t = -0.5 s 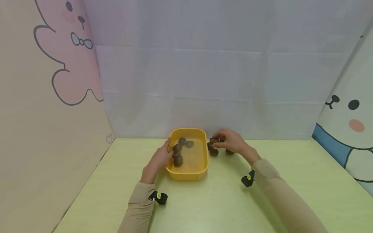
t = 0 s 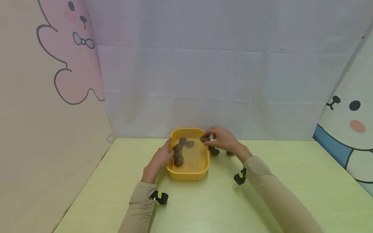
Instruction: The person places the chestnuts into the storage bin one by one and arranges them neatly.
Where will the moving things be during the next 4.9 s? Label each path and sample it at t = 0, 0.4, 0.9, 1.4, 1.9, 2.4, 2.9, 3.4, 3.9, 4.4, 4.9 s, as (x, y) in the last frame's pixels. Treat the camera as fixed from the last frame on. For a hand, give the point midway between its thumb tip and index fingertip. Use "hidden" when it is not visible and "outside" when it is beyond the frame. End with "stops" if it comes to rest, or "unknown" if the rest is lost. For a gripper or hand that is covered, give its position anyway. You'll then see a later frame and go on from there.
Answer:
dark brown chestnut: (205, 139) (196, 141) (191, 144) (189, 148) stops
dark brown chestnut: (215, 152) (215, 152) (215, 152) (215, 152) (215, 152) (215, 152) (215, 152) (215, 152) (213, 152) (215, 150) (213, 144)
right hand: (203, 141) (193, 142) (188, 147) (186, 150) (193, 143) (202, 141) (208, 144) (213, 148) (213, 152) (214, 151) (212, 145)

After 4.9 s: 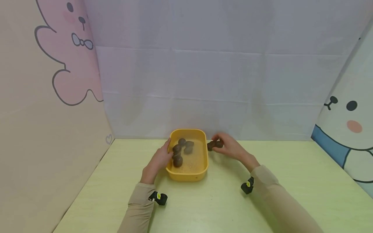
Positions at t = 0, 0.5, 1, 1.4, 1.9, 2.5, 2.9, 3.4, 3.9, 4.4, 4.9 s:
dark brown chestnut: (212, 144) (207, 142) (198, 145) (193, 147) (190, 150) (189, 157) stops
right hand: (211, 145) (206, 144) (196, 145) (192, 147) (187, 154) (185, 156) (189, 150) (200, 145) (208, 143) (218, 145) (226, 148)

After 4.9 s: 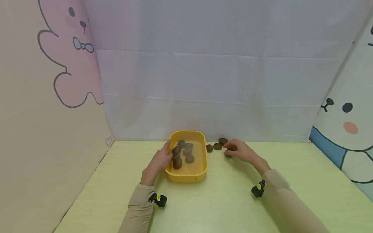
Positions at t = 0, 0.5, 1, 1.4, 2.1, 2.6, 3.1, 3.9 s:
dark brown chestnut: (228, 153) (228, 153) (228, 152) (224, 148) (216, 146) (203, 149) (195, 153) (192, 164)
right hand: (224, 150) (226, 154) (225, 154) (222, 150) (210, 148) (202, 151) (193, 156) (191, 165)

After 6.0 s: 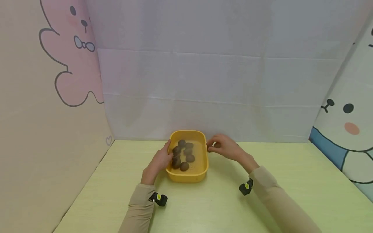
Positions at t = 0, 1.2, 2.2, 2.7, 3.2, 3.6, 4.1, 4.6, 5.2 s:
dark brown chestnut: hidden (234, 147) (233, 143) (228, 139) (221, 136) (212, 136) (204, 135) (199, 137) (197, 142)
right hand: (207, 148) (232, 143) (231, 144) (225, 140) (217, 137) (209, 136) (200, 136) (195, 138) (194, 145)

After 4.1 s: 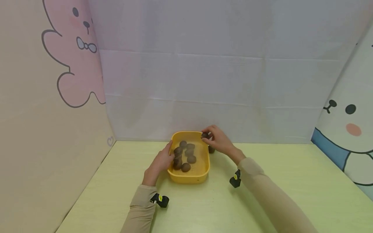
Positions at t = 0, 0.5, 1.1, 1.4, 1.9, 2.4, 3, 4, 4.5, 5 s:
dark brown chestnut: (205, 135) (201, 138) (198, 143) (198, 147) stops
dark brown chestnut: (212, 150) (212, 150) (212, 150) (212, 150) (212, 150) (212, 150) (211, 148) (213, 141) (205, 139) (200, 145)
right hand: (202, 136) (197, 139) (195, 146) (195, 147) (202, 136) (210, 139) (210, 149) (212, 141) (204, 140) (199, 145)

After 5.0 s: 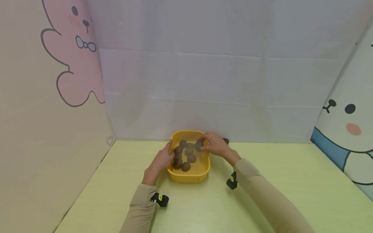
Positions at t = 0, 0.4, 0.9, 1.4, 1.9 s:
dark brown chestnut: (199, 144) (198, 151) (200, 154) stops
right hand: (198, 145) (196, 151) (199, 146) (206, 138) (212, 139)

